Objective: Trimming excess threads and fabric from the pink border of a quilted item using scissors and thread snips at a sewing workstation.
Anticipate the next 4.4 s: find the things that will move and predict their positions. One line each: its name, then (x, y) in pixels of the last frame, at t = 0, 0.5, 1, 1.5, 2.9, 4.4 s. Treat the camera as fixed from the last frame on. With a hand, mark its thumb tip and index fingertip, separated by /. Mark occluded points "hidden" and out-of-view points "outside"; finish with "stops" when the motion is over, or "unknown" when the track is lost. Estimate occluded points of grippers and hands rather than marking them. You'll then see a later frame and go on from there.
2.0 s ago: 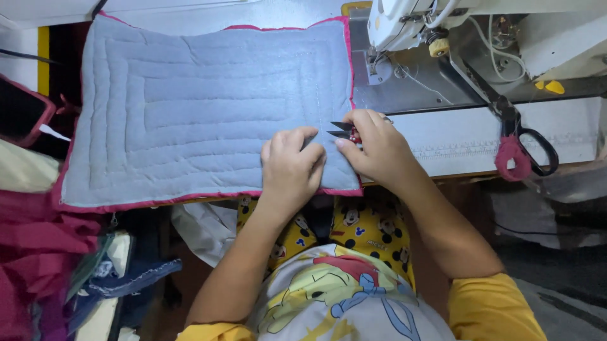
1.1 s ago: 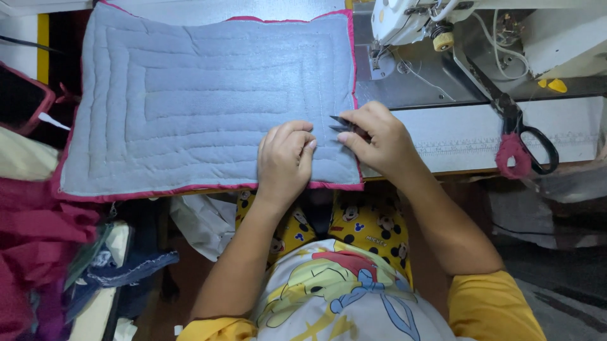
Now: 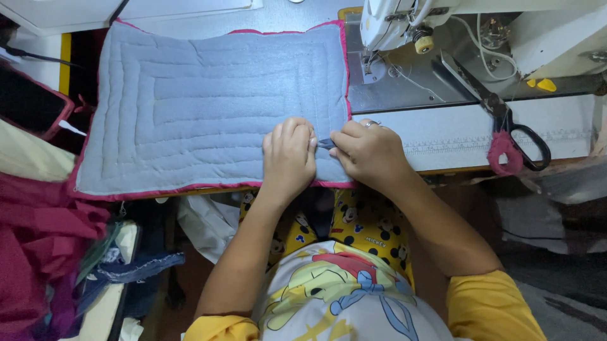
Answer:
gray quilted mat with pink border: (220, 109) (220, 109) (220, 109) (206, 144) (244, 156) (262, 139)
red and black thread snips: (334, 144) (358, 125) (437, 107) stops
left hand: (312, 138)/(310, 145) (301, 151)/(305, 155) (174, 216)/(180, 214) (67, 235)/(62, 236) (152, 92)/(147, 95) (161, 139)/(163, 155)
right hand: (336, 147)/(336, 143) (352, 132)/(352, 117) (374, 130)/(371, 105) (247, 173)/(236, 137) (184, 77)/(189, 74) (308, 93)/(319, 98)

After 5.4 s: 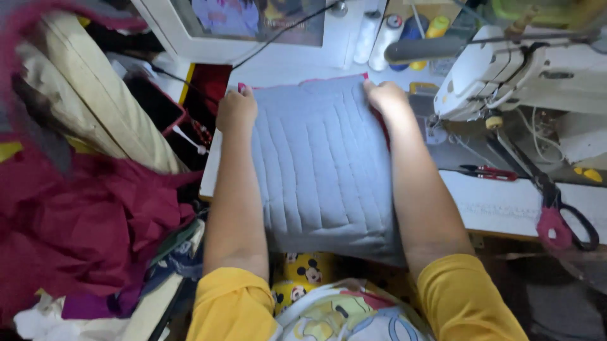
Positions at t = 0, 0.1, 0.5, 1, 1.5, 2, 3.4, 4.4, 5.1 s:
gray quilted mat with pink border: (318, 161) (319, 155) (317, 148) (318, 150) (316, 153) (318, 157) (334, 176) (304, 153) (299, 147)
left hand: (245, 86)/(239, 97) (248, 83)/(244, 89) (233, 73)/(228, 72) (243, 75)/(240, 77) (307, 113)/(300, 93) (301, 115)/(288, 96) (303, 233)/(289, 199) (290, 113)/(282, 96) (98, 36)/outside
right hand: (365, 79)/(374, 94) (357, 77)/(368, 85) (390, 58)/(391, 54) (377, 55)/(382, 59) (316, 102)/(321, 85) (328, 101)/(331, 82) (361, 172)/(362, 146) (326, 113)/(339, 97) (324, 110)/(336, 95)

